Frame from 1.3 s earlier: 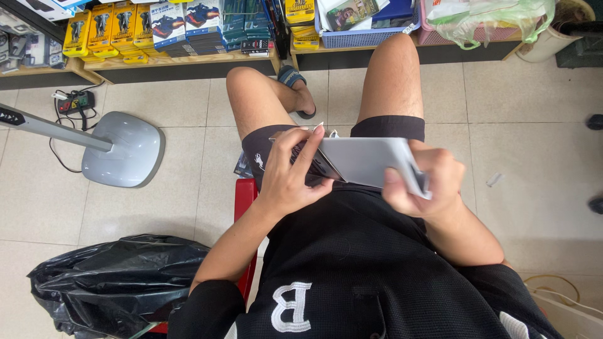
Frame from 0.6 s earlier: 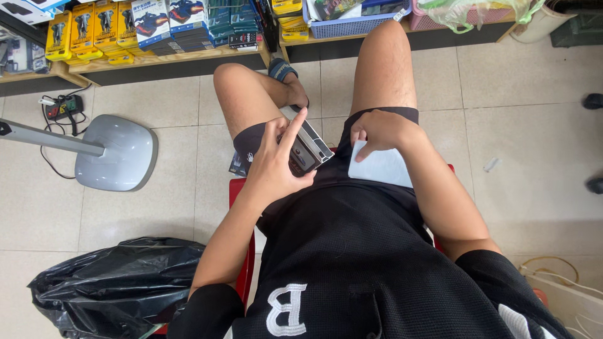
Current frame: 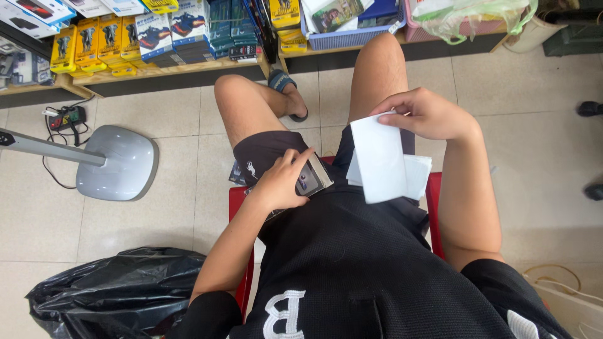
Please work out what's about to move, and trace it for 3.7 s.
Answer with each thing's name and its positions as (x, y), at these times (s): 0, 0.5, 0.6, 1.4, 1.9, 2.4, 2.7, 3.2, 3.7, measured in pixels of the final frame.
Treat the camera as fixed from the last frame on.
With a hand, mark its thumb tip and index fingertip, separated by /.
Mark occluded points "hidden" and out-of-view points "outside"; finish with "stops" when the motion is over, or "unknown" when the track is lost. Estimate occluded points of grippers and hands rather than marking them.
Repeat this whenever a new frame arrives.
dark screen protector box: (307, 179) (260, 197) stops
white protective sleeve: (379, 158) (313, 129) (299, 142) (328, 173) (330, 164) (336, 161) (339, 162) (340, 162) (346, 135)
left hand: (304, 203)/(311, 149) (335, 177)/(291, 105) (331, 169)/(291, 96) (335, 202)/(355, 157) (340, 186)/(361, 155) (341, 187)/(366, 142) (339, 191)/(367, 149) (339, 186)/(368, 156) (350, 143)/(365, 128)
right hand: (382, 123)/(373, 117) (352, 97)/(346, 89) (337, 111)/(329, 98) (346, 170)/(343, 158) (362, 149)/(362, 143) (370, 155)/(370, 144) (374, 151)/(374, 143) (395, 127)/(400, 122) (530, 99)/(527, 89)

